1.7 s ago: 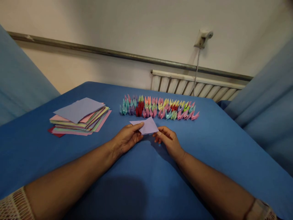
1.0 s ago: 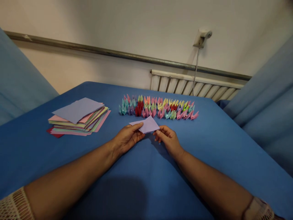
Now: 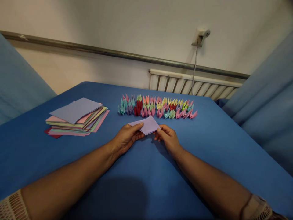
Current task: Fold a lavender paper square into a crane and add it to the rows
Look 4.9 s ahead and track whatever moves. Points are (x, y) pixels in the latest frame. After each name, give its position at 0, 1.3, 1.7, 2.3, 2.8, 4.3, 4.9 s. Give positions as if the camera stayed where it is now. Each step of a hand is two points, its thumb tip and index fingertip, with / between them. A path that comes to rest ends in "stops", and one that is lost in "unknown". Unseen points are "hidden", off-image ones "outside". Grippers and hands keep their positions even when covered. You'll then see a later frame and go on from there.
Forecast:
folded lavender origami paper: (148, 125) (149, 128) (146, 124) (148, 126) (147, 126) (149, 141) (150, 137)
left hand: (145, 125)/(146, 124) (147, 126)/(149, 125) (144, 124)/(145, 123) (144, 126)/(146, 124) (144, 126)/(146, 124) (148, 136)/(146, 133) (146, 131)/(148, 126)
right hand: (156, 129)/(155, 132) (156, 131)/(155, 130) (156, 130)/(155, 131) (154, 131)/(154, 132) (157, 127)/(155, 133) (149, 138)/(151, 130) (151, 134)/(154, 136)

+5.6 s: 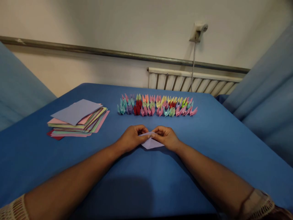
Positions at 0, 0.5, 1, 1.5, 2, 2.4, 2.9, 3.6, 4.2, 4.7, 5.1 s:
folded lavender origami paper: (151, 141) (150, 127) (151, 131) (152, 139) (146, 127) (145, 128) (148, 130) (154, 136) stops
left hand: (153, 136)/(149, 136) (150, 130)/(146, 131) (154, 133)/(152, 132) (156, 142)/(154, 140) (150, 129)/(149, 128) (149, 130)/(149, 128) (147, 126)/(143, 127) (153, 139)/(157, 137) (154, 135)/(154, 133) (153, 136)/(152, 136) (152, 135)/(151, 137)
right hand: (151, 134)/(152, 135) (153, 130)/(153, 130) (151, 133)/(156, 135) (157, 126)/(159, 132) (148, 138)/(150, 137) (148, 135)/(149, 134) (153, 132)/(155, 133) (163, 132)/(162, 130) (168, 141)/(159, 137) (165, 142)/(158, 136) (166, 141)/(161, 137)

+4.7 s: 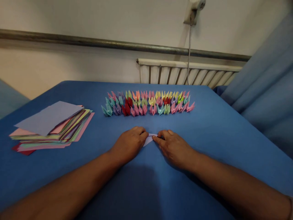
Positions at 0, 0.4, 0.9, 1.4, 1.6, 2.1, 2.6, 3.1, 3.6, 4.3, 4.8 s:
left hand: (147, 140)/(146, 140) (145, 139)/(145, 141) (146, 140)/(146, 140) (146, 140)/(146, 141) (145, 141)/(146, 141) (146, 142)/(146, 143) (151, 143)/(149, 138) (148, 138)/(147, 140) (148, 139)/(154, 133) (149, 140)/(151, 136) (147, 140)/(146, 141)
right hand: (160, 146)/(152, 139) (161, 145)/(155, 140) (155, 149)/(153, 132) (160, 147)/(160, 134) (158, 148)/(154, 134) (159, 147)/(156, 131) (159, 149)/(158, 135) (159, 150)/(153, 140) (159, 150)/(159, 136) (158, 149)/(156, 135) (158, 149)/(158, 132)

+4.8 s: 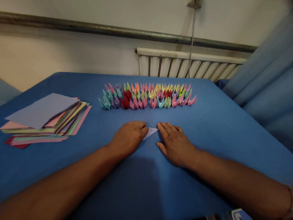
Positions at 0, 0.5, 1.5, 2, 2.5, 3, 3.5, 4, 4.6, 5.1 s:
folded lavender origami paper: (149, 132) (149, 132) (142, 134) stops
left hand: (146, 134)/(145, 135) (145, 135)/(145, 135) (138, 140)/(141, 137) (140, 139)/(142, 138) (140, 137)/(139, 138) (141, 130)/(141, 124) (141, 130)/(142, 126) (140, 132)/(141, 131) (143, 140)/(146, 137) (142, 137)/(142, 137)
right hand: (158, 142)/(157, 125) (158, 142)/(157, 125) (150, 141)/(144, 136) (149, 136)/(148, 137) (149, 142)/(142, 139) (148, 143)/(144, 139) (147, 144)/(142, 139) (149, 142)/(143, 138) (148, 142)/(143, 139) (147, 136)/(144, 136)

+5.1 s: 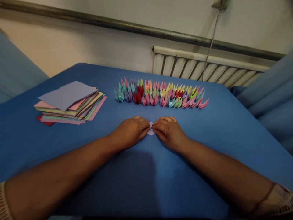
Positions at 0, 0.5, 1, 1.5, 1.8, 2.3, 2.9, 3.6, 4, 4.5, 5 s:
folded lavender origami paper: (151, 129) (151, 129) (151, 128) (150, 128) (150, 128) (146, 123) (146, 123) (144, 123) (145, 123) (144, 124) (142, 125)
left hand: (150, 130)/(149, 131) (149, 126)/(150, 127) (145, 125)/(147, 126) (148, 126)/(149, 124) (150, 127)/(152, 124) (142, 123)/(143, 125) (143, 129)/(144, 128) (141, 125)/(140, 126) (145, 122)/(146, 117) (143, 122)/(144, 121) (144, 129)/(146, 125)
right hand: (154, 131)/(151, 130) (155, 125)/(154, 127) (158, 124)/(157, 122) (152, 125)/(154, 122) (150, 127)/(152, 126) (151, 125)/(149, 125) (147, 130)/(148, 127) (151, 127)/(146, 126) (150, 131)/(144, 130) stops

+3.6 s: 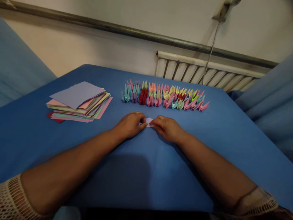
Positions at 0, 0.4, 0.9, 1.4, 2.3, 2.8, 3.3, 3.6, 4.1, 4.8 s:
left hand: (146, 124)/(145, 125) (150, 121)/(150, 117) (147, 122)/(148, 120) (149, 127)/(151, 125) (148, 125)/(149, 126) (149, 123)/(148, 126) (147, 121)/(149, 120) (149, 123)/(149, 122) (149, 120)/(148, 121) (150, 125)/(149, 124)
right hand: (155, 126)/(150, 126) (154, 130)/(149, 129) (153, 130)/(148, 128) (153, 130)/(147, 129) (154, 124)/(151, 125) (152, 124)/(151, 125) (153, 123)/(152, 121) stops

